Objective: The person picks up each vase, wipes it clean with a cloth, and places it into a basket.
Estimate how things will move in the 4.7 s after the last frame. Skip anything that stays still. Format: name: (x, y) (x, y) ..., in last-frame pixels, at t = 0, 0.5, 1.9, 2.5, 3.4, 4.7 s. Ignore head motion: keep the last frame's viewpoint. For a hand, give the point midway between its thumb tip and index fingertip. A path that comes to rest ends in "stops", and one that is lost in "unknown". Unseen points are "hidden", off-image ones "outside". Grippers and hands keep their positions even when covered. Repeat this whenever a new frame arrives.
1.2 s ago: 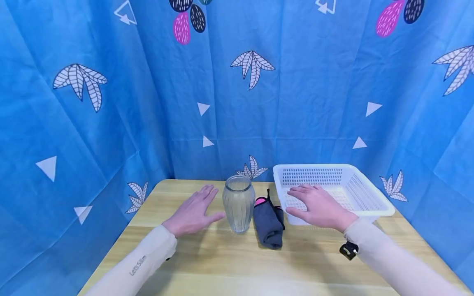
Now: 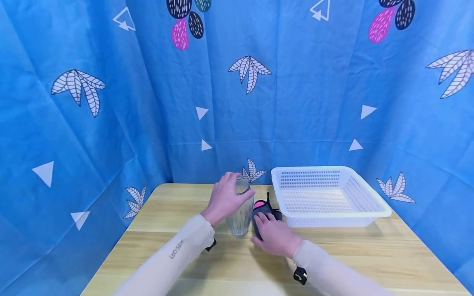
dark gray cloth with pink patch: (264, 219) (264, 218) (257, 201) (258, 207) (260, 210) (256, 207)
right hand: (251, 228) (259, 229) (252, 193) (254, 198) stops

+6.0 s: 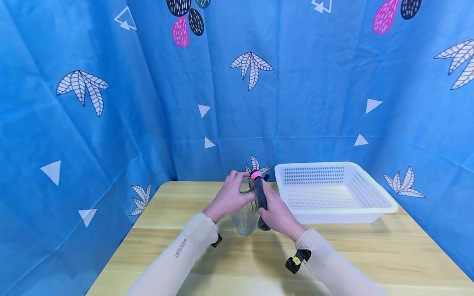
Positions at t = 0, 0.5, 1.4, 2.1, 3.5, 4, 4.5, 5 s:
dark gray cloth with pink patch: (261, 200) (264, 220) (265, 217) (262, 209) (262, 206) (263, 222) (262, 199) (263, 226)
right hand: (258, 193) (257, 212) (259, 205) (256, 201) (257, 196) (257, 209) (257, 191) (256, 215)

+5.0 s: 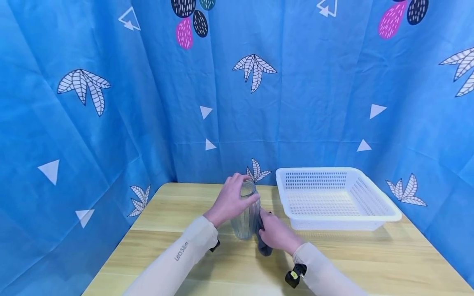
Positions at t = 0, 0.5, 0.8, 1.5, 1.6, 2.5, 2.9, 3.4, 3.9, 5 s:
dark gray cloth with pink patch: (262, 230) (264, 204) (262, 209) (262, 227) (263, 221) (261, 230) (263, 199) (262, 214) (263, 228) (261, 229)
right hand: (256, 219) (259, 194) (258, 200) (257, 214) (257, 207) (256, 217) (260, 190) (257, 204) (257, 218) (257, 215)

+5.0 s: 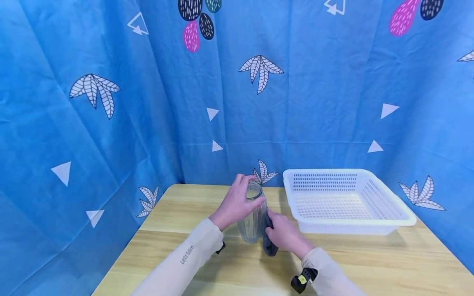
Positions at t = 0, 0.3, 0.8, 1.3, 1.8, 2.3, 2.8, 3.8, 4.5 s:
dark gray cloth with pink patch: (268, 231) (269, 226) (269, 208) (269, 233) (270, 210) (270, 213) (271, 230) (270, 234) (271, 206)
right hand: (264, 217) (265, 213) (266, 198) (263, 222) (266, 196) (265, 201) (264, 217) (264, 222) (267, 196)

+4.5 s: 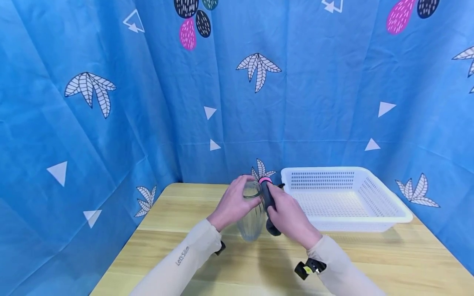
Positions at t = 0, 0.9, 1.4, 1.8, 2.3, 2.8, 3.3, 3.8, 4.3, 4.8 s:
dark gray cloth with pink patch: (269, 205) (269, 227) (268, 206) (268, 232) (268, 220) (266, 209) (266, 233) (269, 216) (267, 220) (268, 228)
right hand: (265, 195) (263, 214) (264, 196) (260, 221) (263, 206) (263, 200) (261, 223) (264, 202) (262, 209) (263, 213)

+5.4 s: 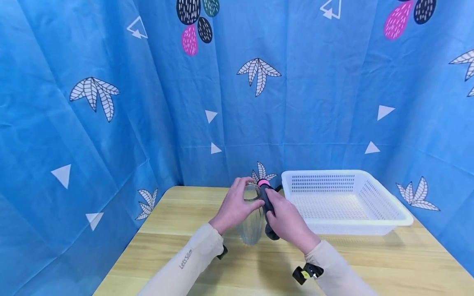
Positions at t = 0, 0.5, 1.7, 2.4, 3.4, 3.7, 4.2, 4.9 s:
dark gray cloth with pink patch: (269, 209) (268, 237) (268, 220) (270, 222) (270, 239) (271, 226) (270, 217) (271, 228)
right hand: (264, 198) (262, 223) (263, 211) (265, 208) (264, 227) (266, 212) (266, 206) (266, 215)

